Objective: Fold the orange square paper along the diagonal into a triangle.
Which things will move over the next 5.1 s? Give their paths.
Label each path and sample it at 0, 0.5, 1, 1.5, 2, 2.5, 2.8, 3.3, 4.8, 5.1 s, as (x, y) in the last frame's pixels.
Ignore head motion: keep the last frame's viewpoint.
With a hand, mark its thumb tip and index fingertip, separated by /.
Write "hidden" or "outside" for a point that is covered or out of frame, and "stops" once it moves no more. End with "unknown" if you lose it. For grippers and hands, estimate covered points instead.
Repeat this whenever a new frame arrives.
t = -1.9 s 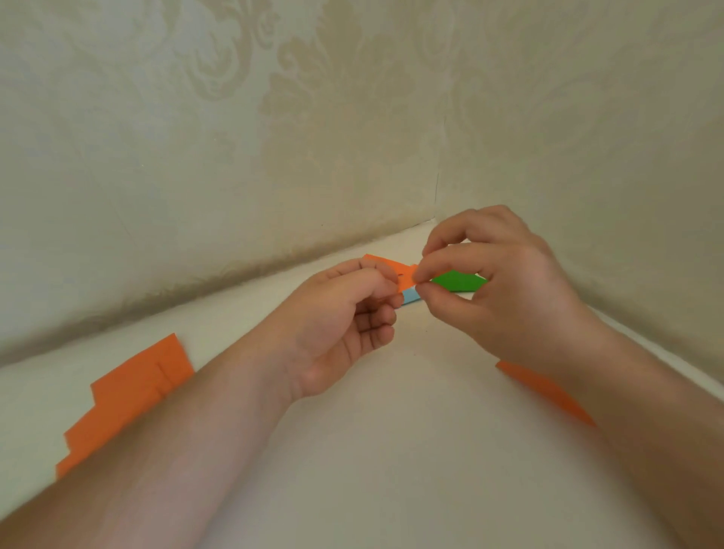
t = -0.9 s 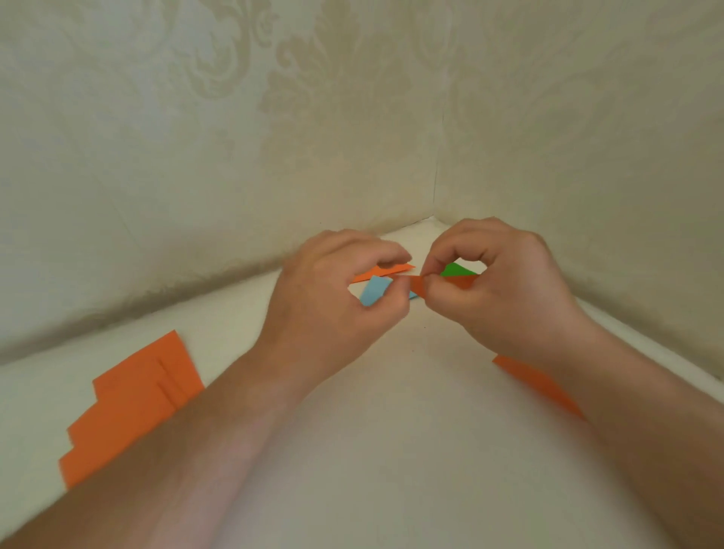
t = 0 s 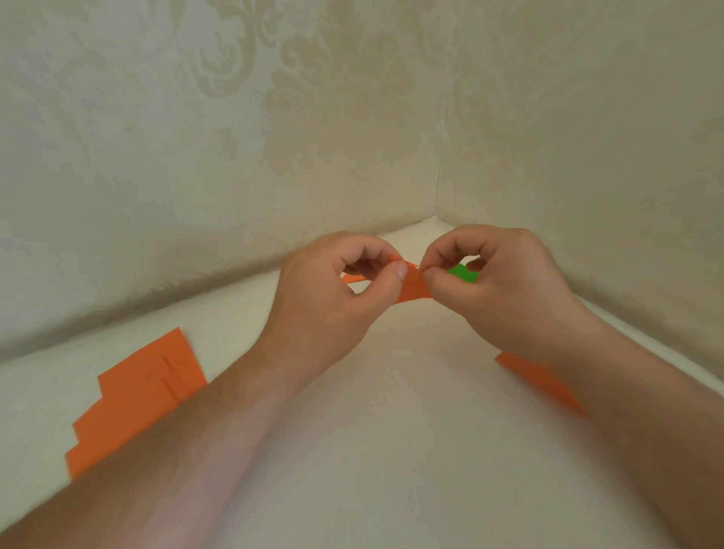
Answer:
orange paper folded into a triangle: (413, 283) (413, 300) (390, 296) (411, 289) (407, 296) (428, 288) (414, 302) (394, 253) (409, 314) (407, 302)
left hand: (398, 266)/(403, 269) (401, 276)/(412, 273) (404, 290)/(414, 293) (387, 279)/(397, 280) (408, 275)/(416, 259) (412, 285)/(413, 281) (400, 267)/(404, 272) (357, 235)/(360, 233) (396, 289)/(402, 295) (395, 277)/(407, 284)
right hand: (428, 272)/(429, 281) (413, 273)/(418, 273) (426, 282)/(426, 293) (444, 277)/(445, 285) (447, 272)/(443, 281) (424, 263)/(421, 268) (426, 284)/(419, 290) (451, 227)/(443, 253) (412, 284)/(413, 297) (409, 279)/(412, 290)

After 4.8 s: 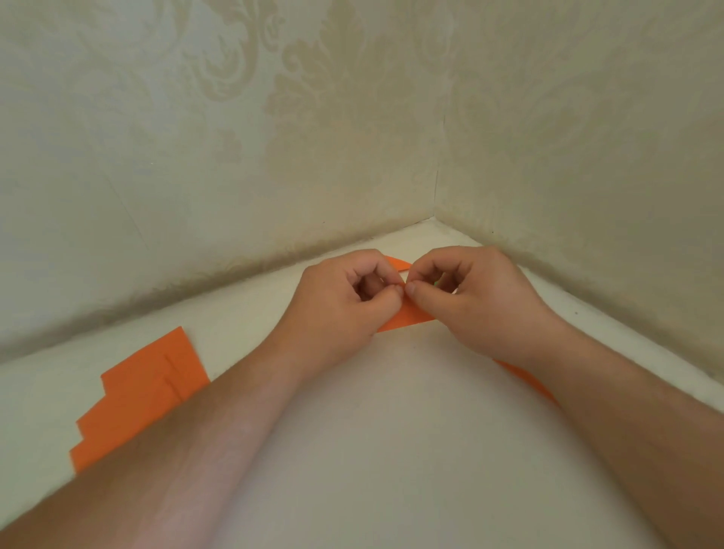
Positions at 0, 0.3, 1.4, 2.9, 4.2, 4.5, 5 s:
orange paper folded into a triangle: (407, 312) (406, 301) (325, 294) hidden hidden hidden hidden
orange rectangular paper sheet: (529, 379) (529, 379) (529, 379) (407, 256) (401, 262) (410, 291) (418, 302)
left hand: (395, 288)/(401, 294) (394, 277)/(406, 283) (308, 292)/(304, 298) (387, 261)/(393, 244) (387, 265)/(379, 222) (400, 292)/(424, 244) (422, 279)/(420, 267)
right hand: (411, 284)/(412, 296) (408, 278)/(411, 289) (556, 317)/(550, 312) (430, 273)/(430, 269) (434, 290)/(423, 282) (426, 298)/(440, 299) (423, 294)/(445, 289)

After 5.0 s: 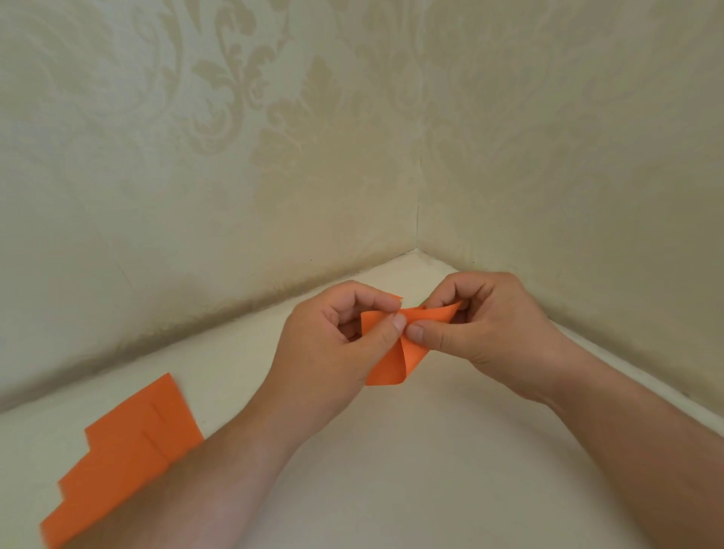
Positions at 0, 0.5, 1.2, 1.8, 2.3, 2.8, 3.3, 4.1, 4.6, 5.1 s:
orange rectangular paper sheet: (402, 343) (399, 330) (395, 331) (394, 337) (395, 339) (392, 329) (390, 330) (392, 325) (386, 318) (380, 314)
left hand: (406, 318)/(403, 306) (390, 315)/(399, 302) (385, 313)/(395, 305) (384, 317)/(396, 315) (385, 316)/(399, 315) (383, 308)/(392, 302) (381, 310)/(384, 300) (383, 307)/(387, 301) (377, 300)/(378, 292) (364, 294)/(366, 286)
right hand: (408, 331)/(428, 326) (413, 320)/(418, 280) (421, 310)/(424, 285) (426, 309)/(425, 281) (426, 311)/(423, 283) (422, 301)/(417, 279) (434, 297)/(440, 276) (407, 316)/(402, 328) (396, 322)/(394, 339) (392, 324)/(393, 350)

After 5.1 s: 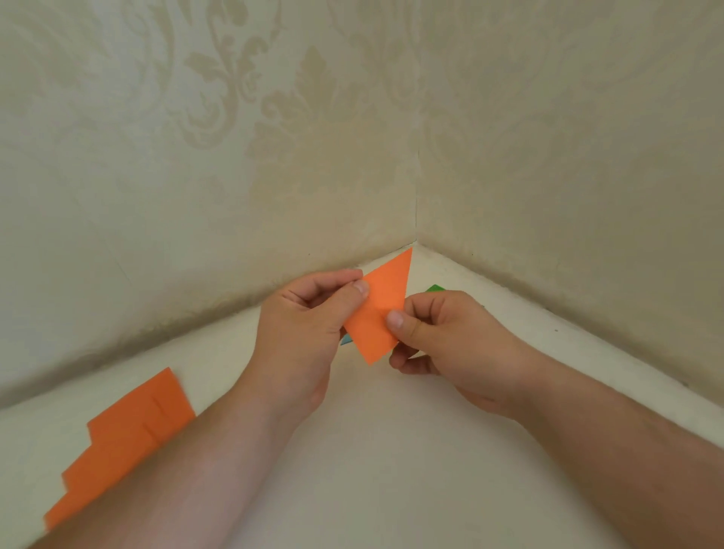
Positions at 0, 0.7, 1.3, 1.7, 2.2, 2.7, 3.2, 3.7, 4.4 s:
orange rectangular paper sheet: (378, 307) (376, 311) (375, 290) (376, 290) (371, 289) (370, 278) (368, 272) (404, 305) (403, 302)
left hand: (361, 286)/(363, 278) (361, 288)/(363, 279) (394, 317)/(375, 269) (387, 321)/(380, 279) (381, 320)/(374, 280) (377, 309)/(351, 254) (369, 298)/(345, 256) (375, 308)/(373, 284) (376, 304)/(381, 295)
right hand: (389, 316)/(390, 343) (390, 312)/(401, 324) (393, 309)/(403, 320) (399, 308)/(403, 316) (411, 297)/(420, 300) (422, 282)/(435, 297) (419, 307)/(426, 312) (415, 308)/(411, 303) (414, 298)/(418, 301)

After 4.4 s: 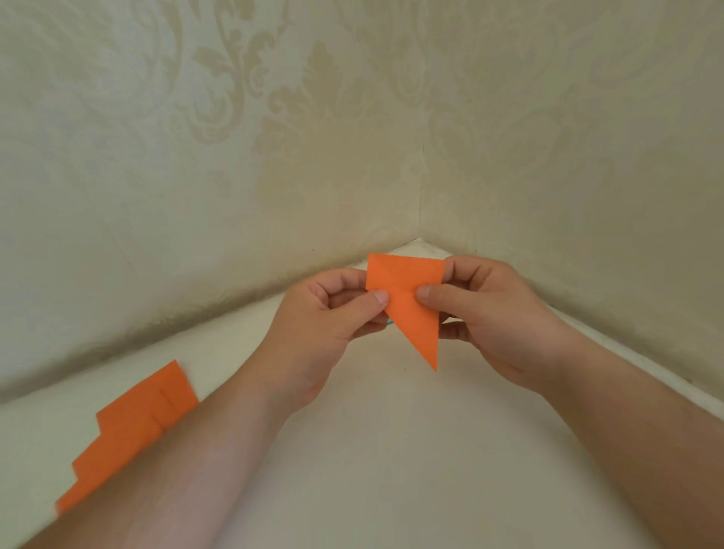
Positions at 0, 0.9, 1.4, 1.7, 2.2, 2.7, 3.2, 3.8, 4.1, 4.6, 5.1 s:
orange rectangular paper sheet: (407, 297) (404, 292) (399, 276) (408, 269) (411, 269) (411, 275) (401, 285) (404, 298) (406, 304) (417, 331) (417, 298)
left hand: (381, 298)/(386, 289) (375, 300)/(383, 283) (374, 287)/(379, 277) (376, 290)/(378, 276) (378, 286)/(379, 273) (386, 295)/(389, 279) (376, 275)/(375, 270) (370, 279)/(376, 277) (372, 283)/(382, 292) (395, 296)/(399, 307) (422, 312)/(402, 297)
right hand: (419, 293)/(423, 296) (419, 287)/(410, 280) (421, 280)/(419, 274) (414, 297)/(418, 270) (414, 280)/(415, 281) (430, 282)/(429, 259) (421, 279)/(416, 280) (424, 275)/(417, 292) (416, 279)/(419, 296) (399, 304)/(414, 314) (419, 269)/(424, 295)

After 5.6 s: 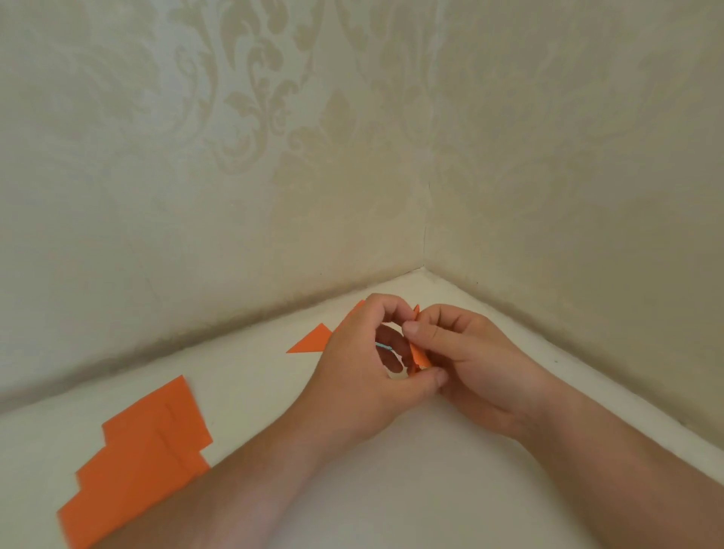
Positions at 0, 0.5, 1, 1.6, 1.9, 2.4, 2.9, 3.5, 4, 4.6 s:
orange rectangular paper sheet: (417, 349) (432, 369) (420, 345) (399, 373) (391, 376) (385, 357) (389, 320) (405, 309) (407, 310) (411, 311)
left hand: (444, 378)/(418, 323) (456, 406)/(430, 332) (418, 349)/(421, 329) (394, 313)/(402, 329) (374, 305)/(373, 329) (339, 271)/(356, 289) (375, 315)/(363, 286) (396, 347)/(400, 301) (407, 348)/(406, 312) (401, 351)/(403, 314)
right hand: (403, 328)/(419, 339) (422, 359)/(421, 337) (434, 339)/(438, 339) (421, 388)/(403, 351) (414, 399)/(381, 324) (408, 412)/(381, 369) (414, 379)/(389, 330) (414, 330)/(413, 329) (404, 341)/(433, 317) (409, 343)/(416, 293)

